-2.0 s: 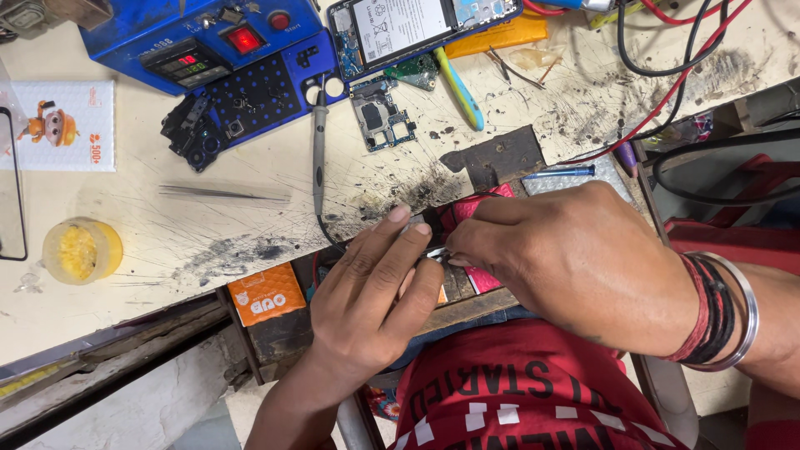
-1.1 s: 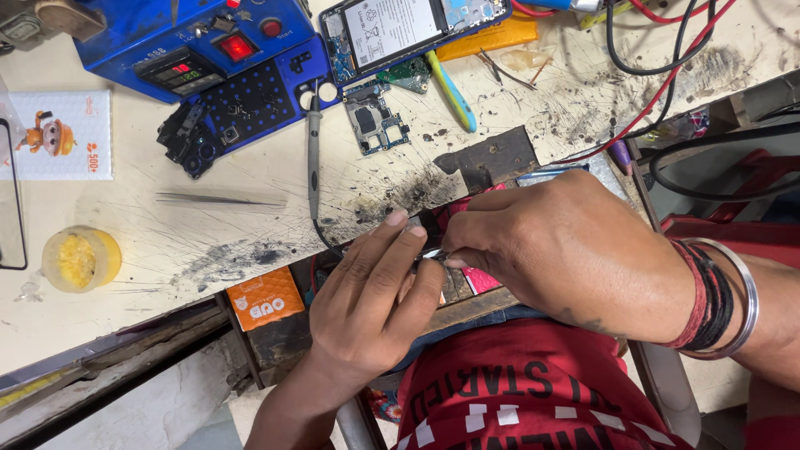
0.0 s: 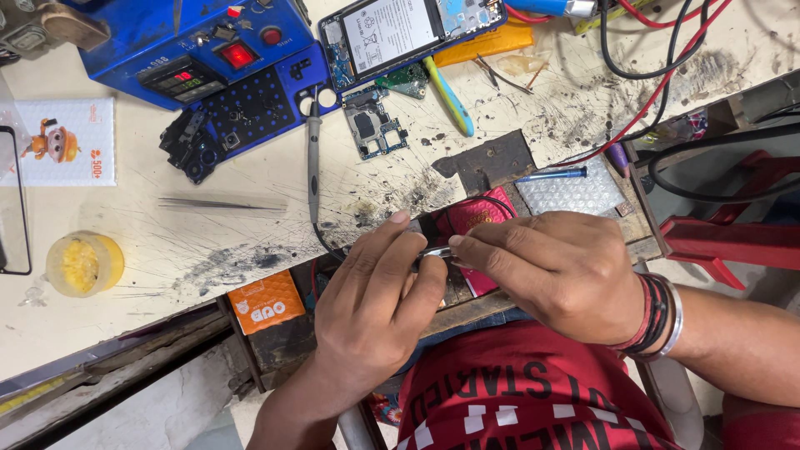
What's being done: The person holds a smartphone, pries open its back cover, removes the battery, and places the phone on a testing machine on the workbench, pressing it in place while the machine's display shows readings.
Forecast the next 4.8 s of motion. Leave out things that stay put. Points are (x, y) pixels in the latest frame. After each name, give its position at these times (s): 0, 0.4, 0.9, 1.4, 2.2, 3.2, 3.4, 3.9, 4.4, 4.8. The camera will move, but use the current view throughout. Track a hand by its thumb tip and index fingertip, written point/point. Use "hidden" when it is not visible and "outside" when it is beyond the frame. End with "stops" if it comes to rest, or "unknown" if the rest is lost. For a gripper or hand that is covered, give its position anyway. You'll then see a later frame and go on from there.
left hand: (423, 258)/(429, 259) (426, 259)/(427, 253) (435, 261)/(427, 249) (429, 261)/(431, 255) (431, 261)/(438, 262) (439, 265)/(433, 261) (437, 270)/(430, 262) stops
right hand: (491, 270)/(459, 242) (461, 266)/(460, 242) (453, 261)/(453, 241) (481, 262)/(457, 243) (481, 272)/(477, 253) (463, 271)/(462, 248) (471, 272)/(464, 251) (489, 286)/(463, 247) (489, 274)/(471, 255) (479, 272)/(473, 256)

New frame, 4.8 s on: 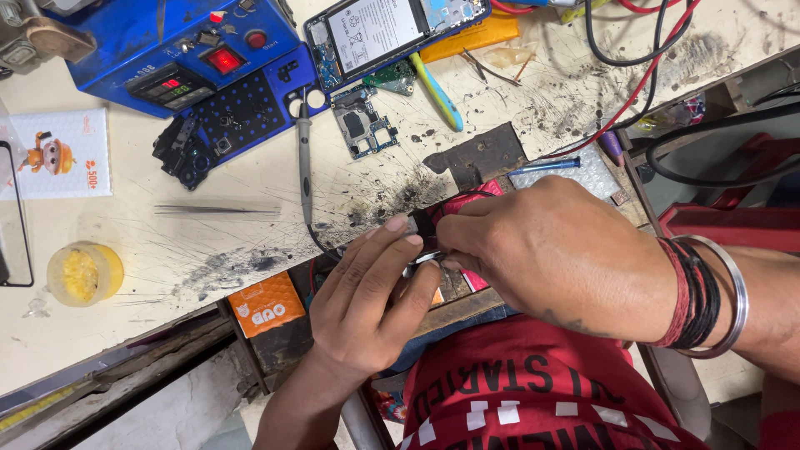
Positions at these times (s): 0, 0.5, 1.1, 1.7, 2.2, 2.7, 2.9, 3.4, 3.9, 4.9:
left hand: (431, 266)/(430, 261) (426, 262)/(426, 253) (419, 260)/(419, 254) (428, 263)/(420, 252) (432, 269)/(427, 260) (428, 274)/(427, 260) (417, 265)/(425, 256) (417, 258)/(426, 253) (422, 257)/(428, 251) (414, 255)/(430, 249)
right hand: (474, 265)/(468, 249) (476, 261)/(461, 242) (491, 267)/(467, 241) (467, 273)/(452, 241) (481, 267)/(452, 244) (461, 266)/(458, 244) (455, 263)/(455, 240) (463, 264)/(449, 239) (448, 263)/(448, 240) (494, 275)/(477, 246)

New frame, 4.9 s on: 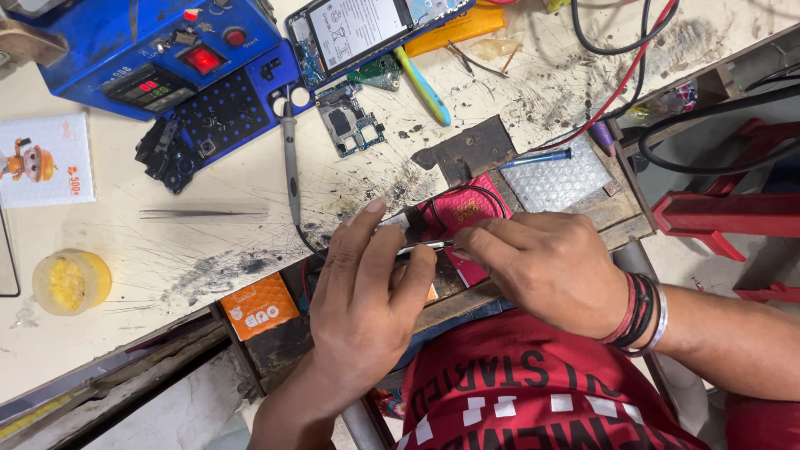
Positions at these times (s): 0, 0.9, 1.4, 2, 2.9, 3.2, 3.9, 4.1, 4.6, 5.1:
black smartphone with silver edge: (408, 241) (409, 245) (409, 246) (405, 246) (409, 250) (407, 252) (407, 252) (398, 254) (400, 261) (397, 264)
grey pen-shaped soldering iron: (291, 162) (291, 162) (291, 162) (291, 162) (291, 162) (291, 162) (291, 162) (291, 162) (299, 183) (326, 206)
left hand: (405, 252)/(421, 246) (420, 257)/(425, 253) (407, 253)/(418, 253) (400, 256)/(415, 253) (399, 262)/(416, 256) (396, 265)/(414, 257) (395, 261)/(411, 257) (399, 275)/(399, 264) (366, 300)/(374, 282) (354, 295)/(364, 286)
right hand: (488, 269)/(469, 241) (477, 267)/(461, 246) (478, 257)/(456, 234) (498, 273)/(484, 242) (494, 266)/(484, 244) (484, 258)/(474, 235) (476, 250)/(475, 235) (491, 264)/(480, 239) (520, 279)/(494, 248) (515, 272)/(485, 239)

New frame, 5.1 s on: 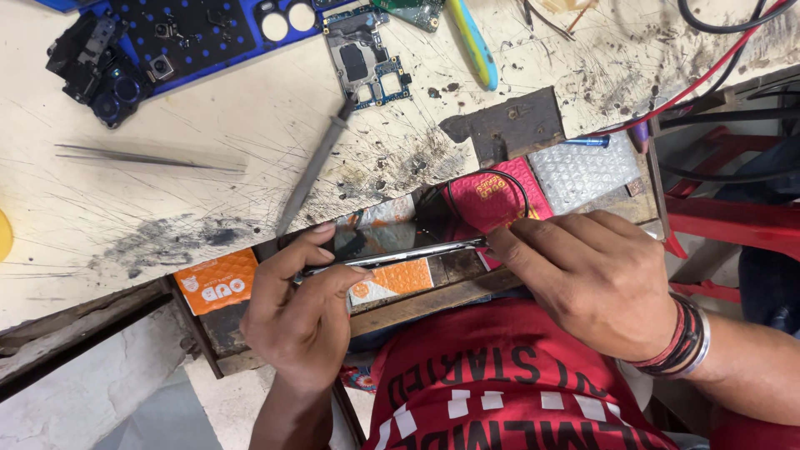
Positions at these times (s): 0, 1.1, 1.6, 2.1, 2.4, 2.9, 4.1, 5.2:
grey pen-shaped soldering iron: (315, 167) (366, 219) (361, 220) hidden hidden hidden hidden hidden
left hand: (339, 273)/(353, 267) (334, 274)/(345, 267) (349, 267)/(345, 268) (398, 277)/(376, 279) (449, 271)/(450, 258) (450, 243)/(438, 244) (447, 254)/(433, 256) (469, 255)/(434, 265)
right hand: (525, 267)/(498, 229) (517, 268)/(494, 237) (508, 262)/(498, 235) (502, 257)/(496, 236) (507, 258)/(493, 231) (515, 265)/(500, 226) (496, 256)/(477, 225) (492, 261)/(477, 224)

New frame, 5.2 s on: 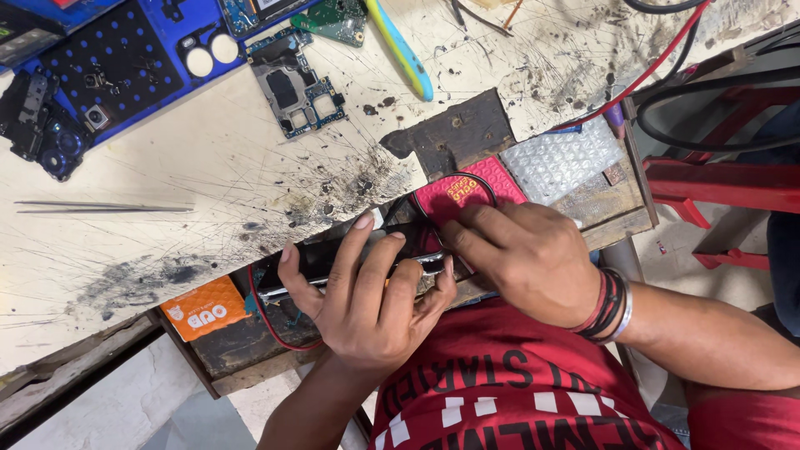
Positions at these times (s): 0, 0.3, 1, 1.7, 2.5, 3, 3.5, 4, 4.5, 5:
black smartphone with silver edge: (351, 262) (351, 263) (349, 262) (351, 258) (367, 323) (352, 285) (356, 269) (365, 275) (369, 280) (378, 275)
white craft knife: hidden hidden hidden (553, 212) (553, 212) (553, 212) (553, 212) (553, 212) (516, 197) (517, 295)
left hand: (443, 260)/(407, 273) (446, 262)/(407, 273) (444, 261)/(408, 273) (437, 271)/(408, 275) (405, 391)/(344, 339) (402, 326)/(321, 305) (435, 274)/(378, 289) (418, 269)/(361, 291) (419, 272)/(364, 293) (430, 272)/(384, 288)
right hand: (470, 262)/(450, 226) (463, 260)/(449, 228) (473, 246)/(458, 219) (462, 261)/(426, 225) (473, 385)/(398, 319) (450, 313)/(373, 255) (405, 304)/(364, 258) (437, 266)/(424, 211) (538, 208)/(518, 179) (532, 293)/(487, 244)

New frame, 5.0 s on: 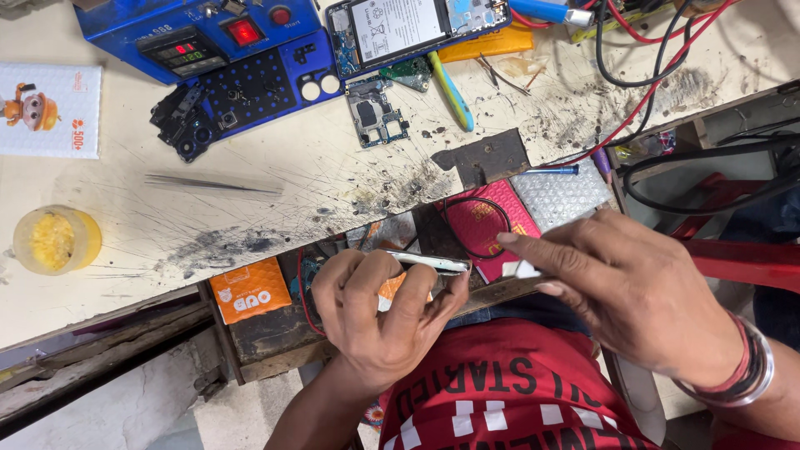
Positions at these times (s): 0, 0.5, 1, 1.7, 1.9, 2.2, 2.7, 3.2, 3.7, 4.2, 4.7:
black smartphone with silver edge: (418, 262) (419, 269) (421, 272) (421, 274) (423, 275) (422, 276) (423, 277) (427, 279) (419, 283) (416, 287) (412, 295)
white craft knife: (531, 267) (489, 276) (510, 281) (487, 281) (487, 283) (492, 283) (504, 284) (491, 293) (484, 289) (473, 298) (470, 292)
left hand: (458, 267)/(424, 269) (458, 268)/(425, 266) (475, 265)/(431, 265) (450, 271)/(431, 271) (457, 273)/(431, 272) (461, 280)/(437, 278) (461, 285)/(438, 272) (450, 287)/(442, 276) (423, 286)/(435, 279) (427, 297)/(442, 289) (453, 307)/(427, 298)
right hand: (540, 286)/(508, 236) (540, 306)/(496, 260) (542, 306)/(495, 265) (521, 297)/(495, 270) (516, 298)/(493, 272) (510, 299)/(493, 271) (535, 312)/(489, 268) (534, 316)/(499, 272) (531, 320)/(487, 270) (508, 311)/(478, 278) (497, 313)/(468, 278)

